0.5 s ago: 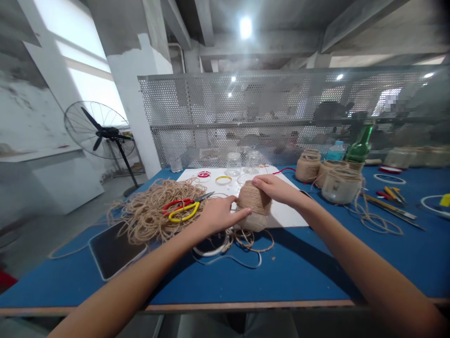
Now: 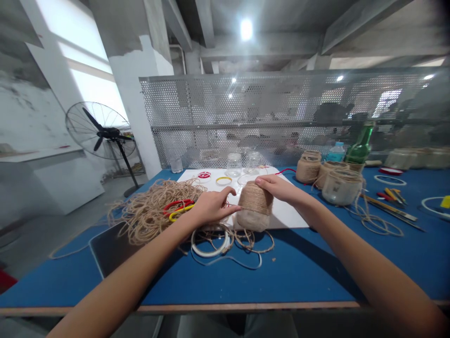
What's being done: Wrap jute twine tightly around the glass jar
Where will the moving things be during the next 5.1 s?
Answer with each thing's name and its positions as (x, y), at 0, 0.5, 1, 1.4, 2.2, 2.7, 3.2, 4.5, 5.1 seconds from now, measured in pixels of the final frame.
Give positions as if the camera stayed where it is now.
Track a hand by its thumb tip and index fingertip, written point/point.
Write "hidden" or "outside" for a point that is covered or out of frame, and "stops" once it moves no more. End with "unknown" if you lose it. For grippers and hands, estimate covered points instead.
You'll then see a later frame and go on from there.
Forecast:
left hand: (240, 208)/(233, 196) (237, 203)/(234, 198) (240, 210)/(239, 203) (240, 211)/(240, 202) (247, 213)/(239, 196) (241, 209)/(236, 199) (241, 212)/(235, 204) (244, 216)/(243, 202) (246, 216)/(239, 208)
right hand: (255, 181)/(259, 192) (260, 179)/(257, 188) (260, 184)/(257, 193) (259, 184)/(267, 194) (253, 184)/(262, 193) (255, 184)/(262, 193) (257, 184)/(261, 194) (251, 183)/(267, 195) (255, 188)/(267, 196)

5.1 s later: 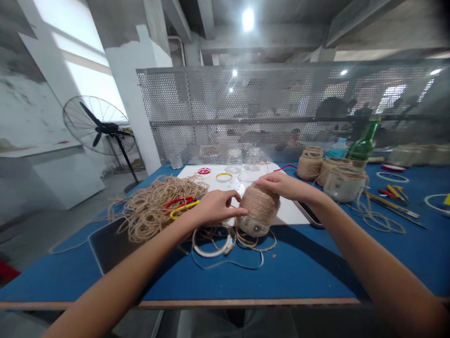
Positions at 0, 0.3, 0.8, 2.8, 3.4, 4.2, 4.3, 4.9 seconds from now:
twine-wrapped glass jar: (258, 209) (257, 200) (256, 184) (263, 185) (264, 189) (264, 191) stops
jute twine strand: (231, 225) (230, 210) (222, 191) (262, 94) (191, 156) (253, 224) (254, 223) (248, 213)
left hand: (247, 213)/(239, 204) (237, 204)/(232, 202) (212, 187)/(212, 188) (197, 7)/(211, 51) (179, 139)/(174, 137) (260, 216)/(255, 217) (260, 212)/(256, 213) (257, 203)/(263, 208)
right hand: (256, 184)/(269, 192) (260, 177)/(265, 188) (268, 165)/(266, 173) (270, 164)/(268, 175) (269, 167)/(268, 178) (263, 173)/(265, 184) (263, 173)/(265, 183) (265, 173)/(269, 184)

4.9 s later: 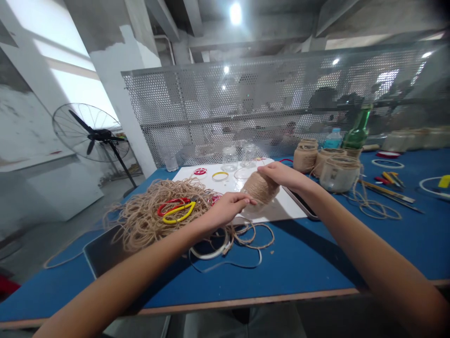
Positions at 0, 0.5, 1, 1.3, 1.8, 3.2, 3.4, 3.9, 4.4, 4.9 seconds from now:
twine-wrapped glass jar: (259, 192) (260, 192) (260, 192) (259, 192) (254, 195) (251, 203) stops
jute twine strand: (243, 212) (238, 212) (238, 213) (234, 212) (231, 212) (228, 224) (230, 228) (229, 224) stops
left hand: (251, 202)/(257, 206) (248, 197)/(252, 201) (247, 197)/(251, 200) (246, 193)/(244, 197) (243, 193)/(239, 187) (251, 206)/(242, 190) (258, 207)/(242, 189) (251, 206)/(242, 190) (247, 207)/(240, 191) (248, 207)/(239, 201)
right hand: (258, 170)/(263, 181) (257, 171)/(262, 181) (258, 171)/(263, 181) (258, 172)/(267, 180) (256, 173)/(258, 183) (255, 168)/(259, 187) (250, 170)/(262, 186) (251, 178)/(257, 189) stops

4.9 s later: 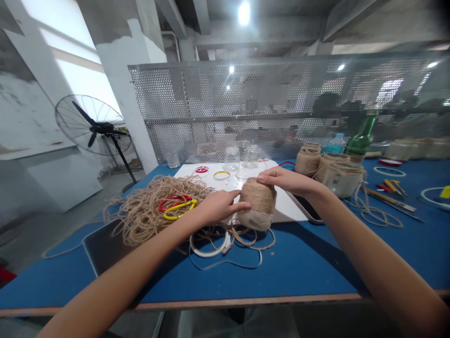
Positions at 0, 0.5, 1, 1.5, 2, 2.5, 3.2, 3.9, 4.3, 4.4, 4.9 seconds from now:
jute twine strand: (231, 223) (234, 228) (238, 233) (238, 232) (237, 229) (232, 223) (234, 228) (234, 227) (230, 221) (229, 220) (227, 219)
left hand: (251, 206)/(242, 200) (259, 210)/(243, 202) (265, 215)/(242, 202) (264, 215)/(240, 202) (256, 214)/(242, 199) (250, 207)/(242, 200) (258, 213)/(237, 201) (254, 212)/(240, 200) (247, 206)/(240, 195) (246, 205)/(241, 194) (245, 200)/(237, 197)
right hand: (259, 179)/(263, 189) (256, 172)/(275, 188) (251, 182)/(272, 192) (252, 179)/(265, 192) (256, 180)/(268, 192) (258, 178)/(264, 191) (258, 177)/(258, 188) (256, 179)/(262, 190) (257, 179)/(266, 188) stops

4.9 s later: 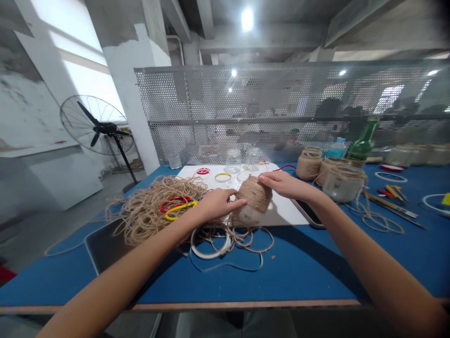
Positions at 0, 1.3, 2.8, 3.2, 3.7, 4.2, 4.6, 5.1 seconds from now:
twine-wrapped glass jar: (252, 200) (252, 197) (255, 202) (259, 204) (258, 204) (259, 204) (261, 205) (266, 209)
jute twine strand: (228, 221) (229, 221) (230, 220) (234, 230) (233, 228) (231, 220) (232, 221) (235, 225)
left hand: (246, 202)/(238, 200) (248, 200)/(234, 200) (248, 205)/(243, 199) (259, 212)/(237, 202) (256, 210)/(240, 198) (246, 207)/(242, 198) (247, 208)/(247, 203) (254, 210)/(250, 206)
right hand: (258, 179)/(266, 189) (255, 175)/(257, 185) (258, 173)/(265, 188) (257, 178)/(269, 189) (258, 179)/(268, 187) (260, 179)/(267, 187) (266, 181)/(272, 189) (259, 183)/(276, 191)

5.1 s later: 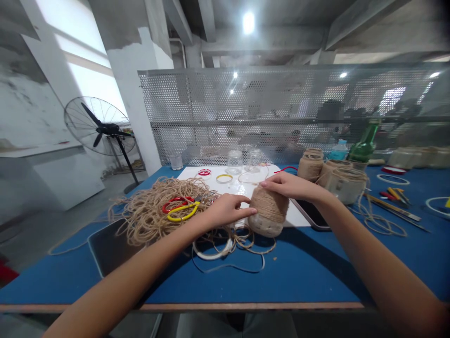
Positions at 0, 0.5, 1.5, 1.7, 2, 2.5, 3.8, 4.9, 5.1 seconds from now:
twine-wrapped glass jar: (268, 210) (258, 201) (256, 205) (257, 204) (256, 204) (257, 204) (259, 204) (260, 208) (264, 209)
jute twine strand: (237, 226) (233, 220) (230, 221) (230, 221) (231, 220) (231, 224) (230, 218) (233, 227) (236, 229)
left hand: (256, 211)/(252, 207) (250, 205)/(242, 195) (248, 210)/(244, 199) (249, 208)/(244, 201) (252, 206)/(241, 201) (253, 209)/(240, 200) (247, 204)/(230, 200) (254, 215)/(249, 206) (260, 217)/(251, 206)
right hand: (261, 185)/(278, 192) (262, 182)/(272, 190) (268, 189)/(274, 198) (268, 188)/(276, 196) (263, 182)/(262, 191) (260, 180)/(267, 191) (264, 180)/(271, 190) (267, 184)/(278, 193) (263, 179)/(273, 191)

